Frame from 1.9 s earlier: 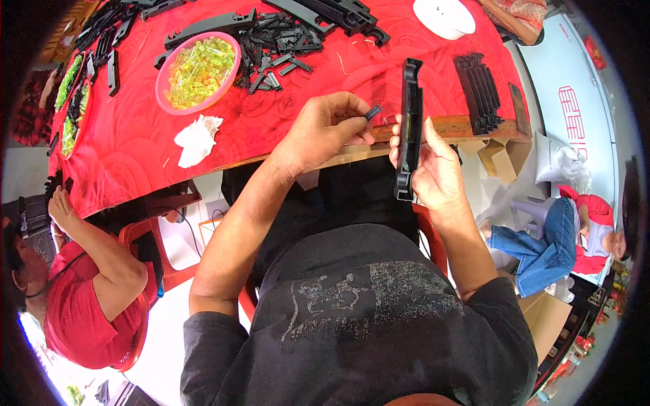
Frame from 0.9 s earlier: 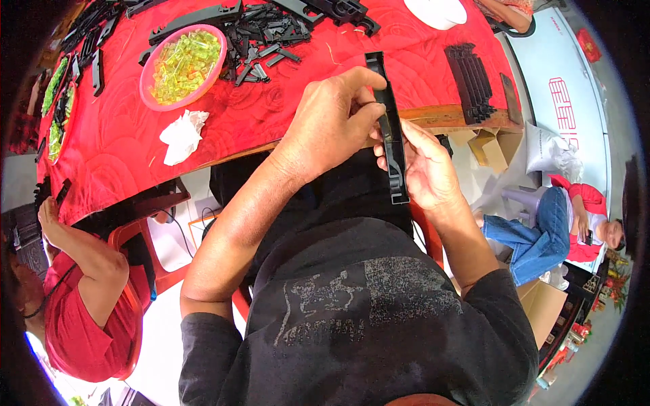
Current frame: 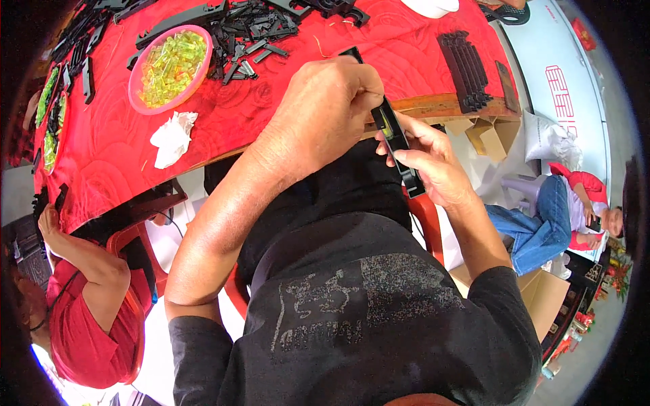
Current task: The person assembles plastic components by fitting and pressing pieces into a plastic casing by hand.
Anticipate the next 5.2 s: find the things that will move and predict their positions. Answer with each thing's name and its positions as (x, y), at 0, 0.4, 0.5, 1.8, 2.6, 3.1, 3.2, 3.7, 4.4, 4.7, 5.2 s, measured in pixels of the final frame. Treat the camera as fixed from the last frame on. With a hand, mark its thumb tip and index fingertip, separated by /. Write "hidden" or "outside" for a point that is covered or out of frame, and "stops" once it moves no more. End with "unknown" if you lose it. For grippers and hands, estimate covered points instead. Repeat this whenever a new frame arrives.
long black plastic casing: (385, 120) (388, 116) (390, 116) (389, 115) (395, 110) (398, 105) (399, 104) (401, 108) (398, 99) (370, 56) (410, 108)
left hand: (365, 99)/(365, 95) (376, 105)/(380, 97) (375, 105)/(378, 99) (386, 113)/(394, 108) (391, 109)/(407, 92) (393, 102)/(402, 85) (394, 103)/(402, 87) (396, 105)/(406, 91) (400, 118)/(415, 97) (407, 119)/(418, 101) (407, 92)/(415, 80)
right hand: (398, 151)/(382, 115) (398, 150)/(390, 110) (400, 149)/(392, 110) (401, 142)/(398, 118) (404, 132)/(405, 115) (407, 131)/(409, 112) (408, 132)/(409, 112) (409, 131)/(409, 113) (409, 130)/(410, 114) (407, 127)/(410, 112) (410, 124)/(415, 103)

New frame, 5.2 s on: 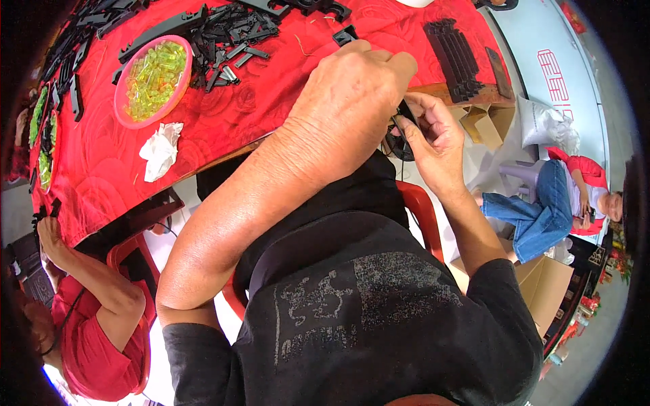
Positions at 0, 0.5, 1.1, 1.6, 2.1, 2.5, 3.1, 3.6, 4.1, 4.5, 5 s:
long black plastic casing: (397, 103) (395, 99) (390, 99) (389, 88) (360, 44) (393, 71) (371, 76) (364, 78) (363, 81) (365, 81) (357, 77)
left hand: (391, 87)/(399, 73) (391, 98)/(394, 86) (388, 99)/(395, 86) (386, 103)/(393, 93) (405, 111)/(406, 94) (388, 98)/(370, 88) (374, 94)/(365, 103) (370, 92)/(359, 102) (369, 96)/(354, 104) (371, 95)/(358, 103) (357, 84)/(360, 104)
right hand: (399, 119)/(403, 97) (400, 125)/(397, 96) (398, 125)/(395, 97) (397, 123)/(398, 98) (404, 118)/(406, 94) (397, 110)/(400, 86) (370, 115)/(383, 82) (362, 118)/(368, 96) (358, 118)/(358, 115) (360, 120)/(360, 118) (354, 125)/(360, 117)

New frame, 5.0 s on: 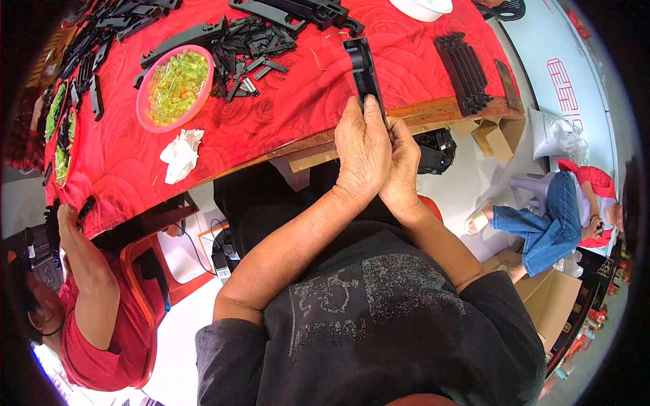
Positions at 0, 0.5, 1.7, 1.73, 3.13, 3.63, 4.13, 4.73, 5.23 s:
long black plastic casing: (370, 91) (372, 90) (373, 93) (373, 93) (382, 102) (389, 100) (391, 96) (392, 97) (382, 102)
left hand: (370, 98)/(372, 117) (368, 97)/(373, 116) (373, 103)/(374, 122) (373, 102)/(375, 122) (382, 114)/(377, 126) (388, 110)/(382, 125) (391, 105)/(386, 127) (390, 103)/(389, 126) (379, 108)/(377, 127)

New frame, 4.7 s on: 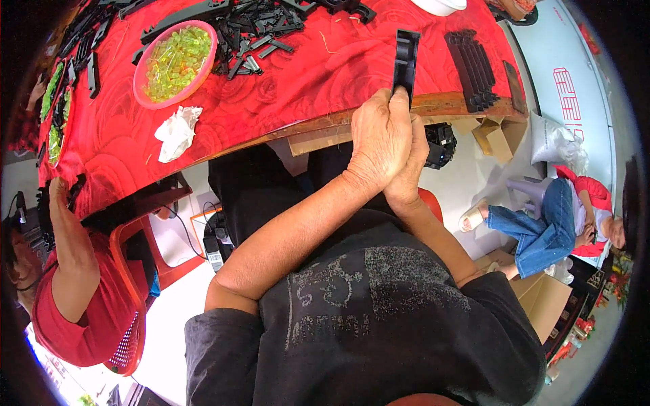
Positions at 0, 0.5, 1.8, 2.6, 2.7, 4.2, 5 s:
long black plastic casing: (402, 86) (391, 91) (399, 100) (380, 100) (383, 101) (406, 113) (400, 126)
left hand: (400, 92)/(396, 116) (387, 96)/(384, 115) (392, 114)/(387, 109) (381, 105)/(373, 111) (381, 106)/(373, 113) (394, 131)/(397, 140) (393, 139)/(393, 165)
right hand: (379, 127)/(391, 121) (377, 128)/(385, 126) (393, 121)/(386, 123) (421, 110)/(402, 101) (430, 105)/(407, 95) (433, 91)/(408, 78) (421, 107)/(398, 101)

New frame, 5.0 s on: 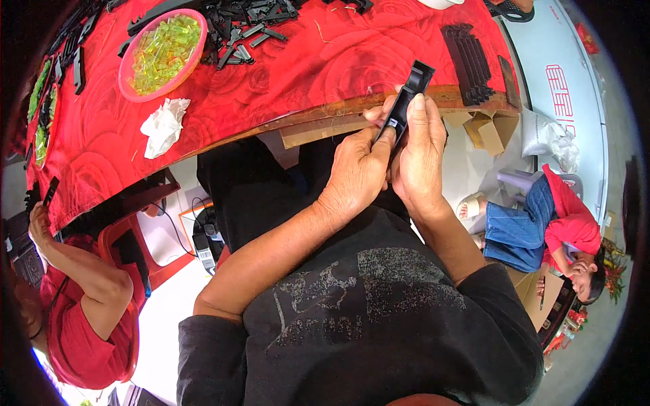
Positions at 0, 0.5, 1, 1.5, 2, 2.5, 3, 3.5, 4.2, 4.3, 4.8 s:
long black plastic casing: (397, 118) (400, 113) (403, 113) (407, 116) (414, 127) (413, 128) (416, 125) (417, 132) (425, 131) (422, 131) (421, 135)
left hand: (389, 131)/(389, 157) (393, 127)/(394, 162) (391, 130)/(401, 158) (395, 135)/(403, 148) (405, 148)/(398, 157) (400, 150)/(404, 158) (407, 137)/(412, 156) (411, 142)/(417, 166) (393, 181)/(420, 129) (395, 183)/(420, 129) (396, 176)/(419, 132)
right hand: (421, 99)/(396, 92) (420, 102)/(395, 98) (422, 103)/(402, 108) (418, 114)/(403, 108) (453, 101)/(417, 100) (450, 102)/(421, 96) (449, 104)/(422, 89) (445, 110)/(416, 91) (463, 96)/(430, 80) (458, 99)/(426, 81) (454, 102)/(422, 86)

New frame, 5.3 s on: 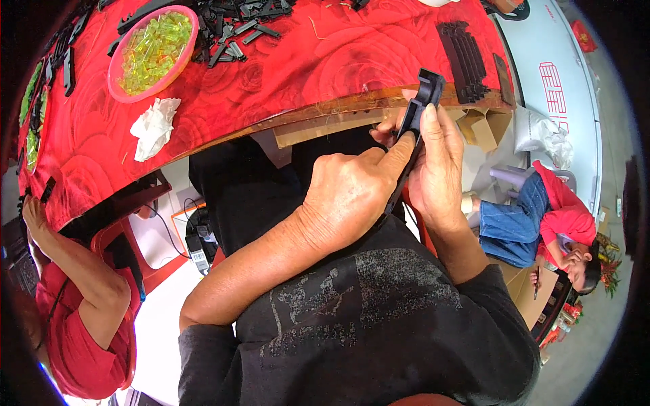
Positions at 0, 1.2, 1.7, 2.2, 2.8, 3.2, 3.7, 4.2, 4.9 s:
long black plastic casing: (409, 140) (400, 147) (399, 152) (399, 151) (400, 155) (398, 154) (420, 141) (436, 135) (433, 135)
left hand: (387, 176)/(407, 140) (384, 184)/(397, 150) (387, 189)/(401, 155) (386, 187)/(400, 151) (382, 195)/(400, 152) (385, 197)/(402, 160) (400, 173)/(419, 139) (403, 174)/(403, 138) (407, 195)/(418, 152)
right hand: (433, 108)/(403, 94) (413, 121)/(393, 110) (412, 125)/(392, 117) (412, 122)/(390, 114) (406, 134)/(387, 121) (404, 138)/(388, 126) (435, 117)/(410, 107) (477, 98)/(444, 83) (470, 102)/(438, 88)

